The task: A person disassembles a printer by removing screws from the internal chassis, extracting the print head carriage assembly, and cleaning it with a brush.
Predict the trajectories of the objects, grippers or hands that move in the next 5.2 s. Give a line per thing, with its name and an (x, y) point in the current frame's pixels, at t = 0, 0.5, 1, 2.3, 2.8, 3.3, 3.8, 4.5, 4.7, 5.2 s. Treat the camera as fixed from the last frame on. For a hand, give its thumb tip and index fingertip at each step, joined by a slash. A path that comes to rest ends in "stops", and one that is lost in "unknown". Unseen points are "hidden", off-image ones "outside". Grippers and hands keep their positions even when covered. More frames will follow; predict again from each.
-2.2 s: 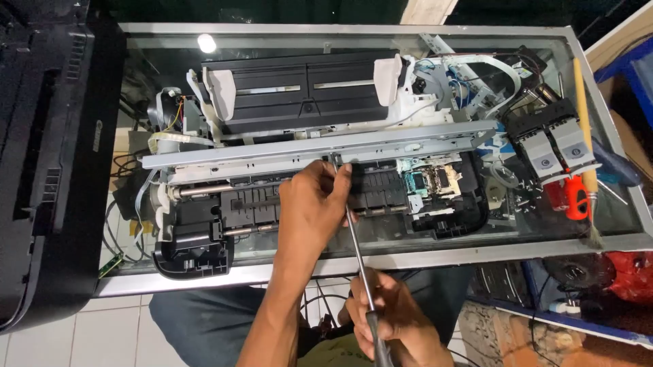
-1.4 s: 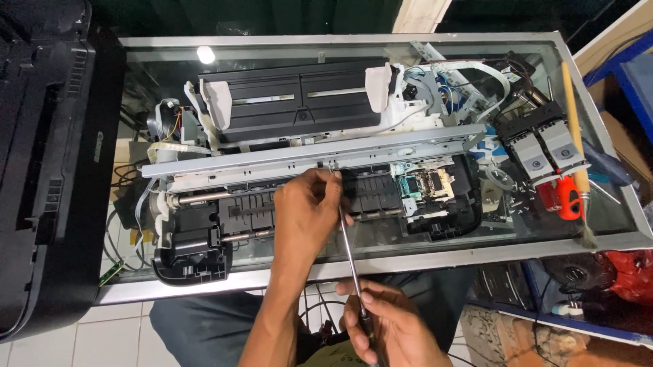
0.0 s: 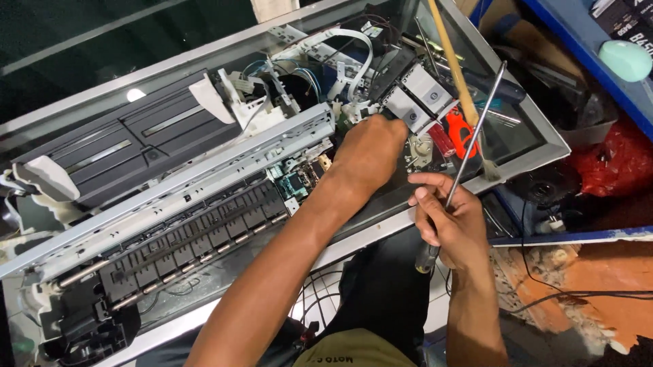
long screwdriver with dark handle: (461, 168) (459, 172) (414, 207) (159, 362) (165, 355) (164, 354) (154, 356) (163, 351) (160, 347) (144, 353)
left hand: (388, 149)/(393, 151) (385, 157)/(388, 152) (359, 200)/(357, 174) (114, 272)/(109, 294) (106, 270)/(108, 293) (102, 269)/(110, 286) (103, 265)/(111, 282) (44, 268)/(49, 231) (45, 269)/(44, 230) (50, 255)/(39, 225)
right hand: (420, 187)/(410, 180) (420, 188)/(409, 181) (414, 228)/(392, 237) outside outside outside outside (156, 339)/(153, 352) (155, 322)/(143, 342) (124, 341)/(120, 346)

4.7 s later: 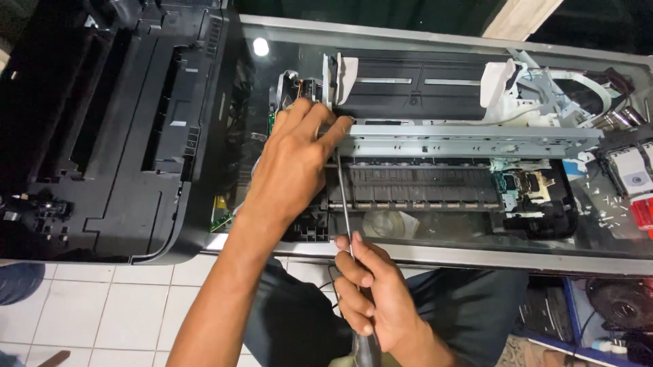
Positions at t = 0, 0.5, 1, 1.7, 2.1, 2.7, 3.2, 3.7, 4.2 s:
long screwdriver with dark handle: (353, 258) (337, 256) (351, 262) (345, 260) (334, 263) (331, 267) (335, 265) (335, 267) (347, 266)
left hand: (306, 147)/(345, 116) (317, 138)/(344, 111) (314, 155)/(346, 111) (312, 157)/(337, 114) (343, 178)/(326, 183) (345, 169)/(326, 176) (336, 158)/(321, 187) (339, 158)/(324, 186) (346, 157)/(328, 177)
right hand: (355, 235)/(339, 247) (333, 237)/(309, 240) (347, 238)/(329, 235) (336, 230)/(331, 227) (325, 232)/(324, 231) (326, 247)/(330, 240) (338, 247)/(325, 239) (342, 240)/(334, 242) (341, 246)/(344, 247)

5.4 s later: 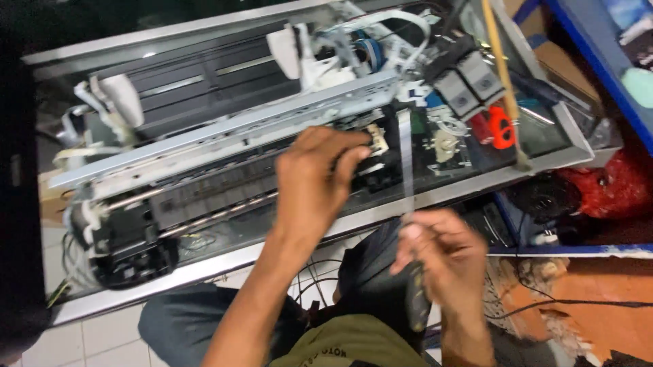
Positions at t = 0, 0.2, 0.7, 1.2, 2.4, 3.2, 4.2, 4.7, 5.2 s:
long screwdriver with dark handle: (410, 219) (475, 198) (494, 155) (547, 73) hidden hidden hidden (510, 94) (510, 94)
black print head carriage assembly: (464, 77) (464, 77) (464, 77) (464, 77) (464, 77) (464, 69) (458, 82) (404, 114) (380, 122)
left hand: (370, 149)/(369, 142) (417, 138)/(430, 125) (410, 128)/(421, 129) (425, 148)/(459, 137) (456, 194)/(478, 184) (457, 200)/(476, 189) (477, 205)/(474, 208) (435, 261)/(437, 256) (332, 205)/(335, 184)
right hand: (404, 233)/(405, 221) (471, 197)/(477, 188) (487, 154)/(495, 149) (540, 79)/(540, 82) (522, 65)/(517, 62) (440, 103)/(474, 28) (480, 34)/(441, 51) (433, 67)/(361, 74) (430, 90)/(333, 73)

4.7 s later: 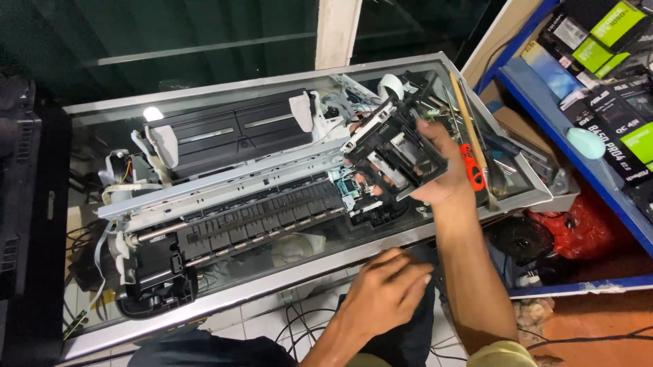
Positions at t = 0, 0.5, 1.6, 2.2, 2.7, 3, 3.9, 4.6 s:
black print head carriage assembly: (396, 153) (379, 157) (325, 221) (310, 239) (313, 245) (322, 246) (353, 274) (447, 202)
left hand: (429, 274)/(430, 271) (341, 225)/(341, 209) (309, 249)/(318, 190) (286, 256)/(297, 218) (283, 257)/(291, 218) (287, 256)/(285, 232) (320, 293)/(316, 265) (430, 199)/(444, 197)
right hand: (416, 119)/(361, 123) (416, 133)/(342, 122) (369, 202)/(333, 140) (359, 186)/(332, 183) (316, 278)/(310, 246) (341, 276)/(342, 277) (505, 173)/(501, 169) (475, 146)/(478, 154)

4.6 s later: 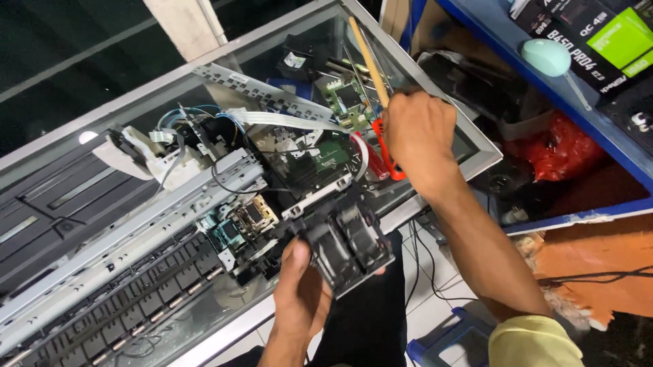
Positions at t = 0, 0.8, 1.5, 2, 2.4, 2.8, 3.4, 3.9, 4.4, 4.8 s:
black print head carriage assembly: (339, 234) (279, 173) (195, 256) (195, 246) (190, 247) (195, 246) (194, 249) (189, 263) (170, 277) (165, 281)
long wooden-handled paintbrush: (386, 100) (382, 92) (159, 175) (164, 292) outside (163, 345) outside outside outside (236, 364)
left hand: (307, 247)/(342, 221) (241, 168)/(283, 152) (152, 274)/(179, 258) (127, 270)/(161, 225) (111, 277)/(169, 227) (121, 274)/(166, 231) (110, 279)/(163, 234) (109, 282)/(181, 230) (97, 290)/(188, 246) (98, 285)/(191, 267)
right hand: (396, 115)/(402, 123) (378, 107)/(398, 108) (155, 176)/(166, 193) (100, 309)/(133, 279) (113, 353)/(134, 333) (128, 342)/(131, 339) (149, 331)/(151, 344) (130, 355)/(162, 342) outside/(127, 362) (139, 341)/(160, 329)

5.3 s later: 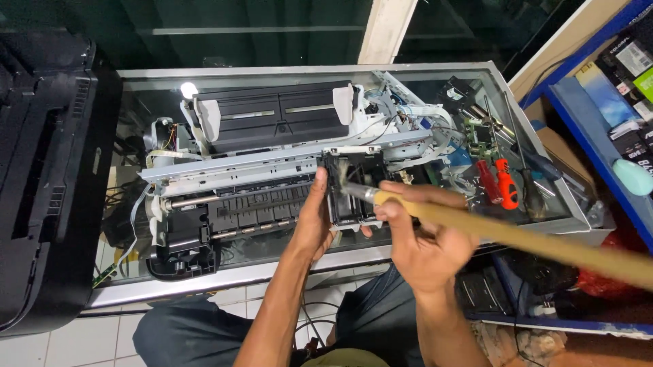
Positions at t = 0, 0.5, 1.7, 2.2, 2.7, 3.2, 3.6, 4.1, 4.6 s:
black print head carriage assembly: (356, 188) (359, 193) (358, 193) (362, 197) (366, 205) (370, 209) (369, 209) (362, 211) (371, 205)
long wooden-handled paintbrush: (505, 232) (513, 160) (539, 236) (543, 211) (560, 227) (578, 215) (554, 216) (535, 261) (534, 294)
left hand: (324, 168)/(365, 173) (329, 177)/(360, 168) (325, 176)/(363, 185) (325, 179)/(340, 176) (340, 197)/(357, 170) (343, 207)/(360, 176) (345, 210)/(359, 172) (344, 218)/(355, 179) (360, 238)/(367, 187)
right hand: (375, 195)/(397, 202) (390, 187)/(396, 176) (459, 215)/(477, 212) (457, 201)/(467, 196) (513, 219)/(524, 209) (535, 190)/(550, 191) (491, 197)/(500, 197) (477, 234)/(490, 236) (497, 279)/(518, 282)

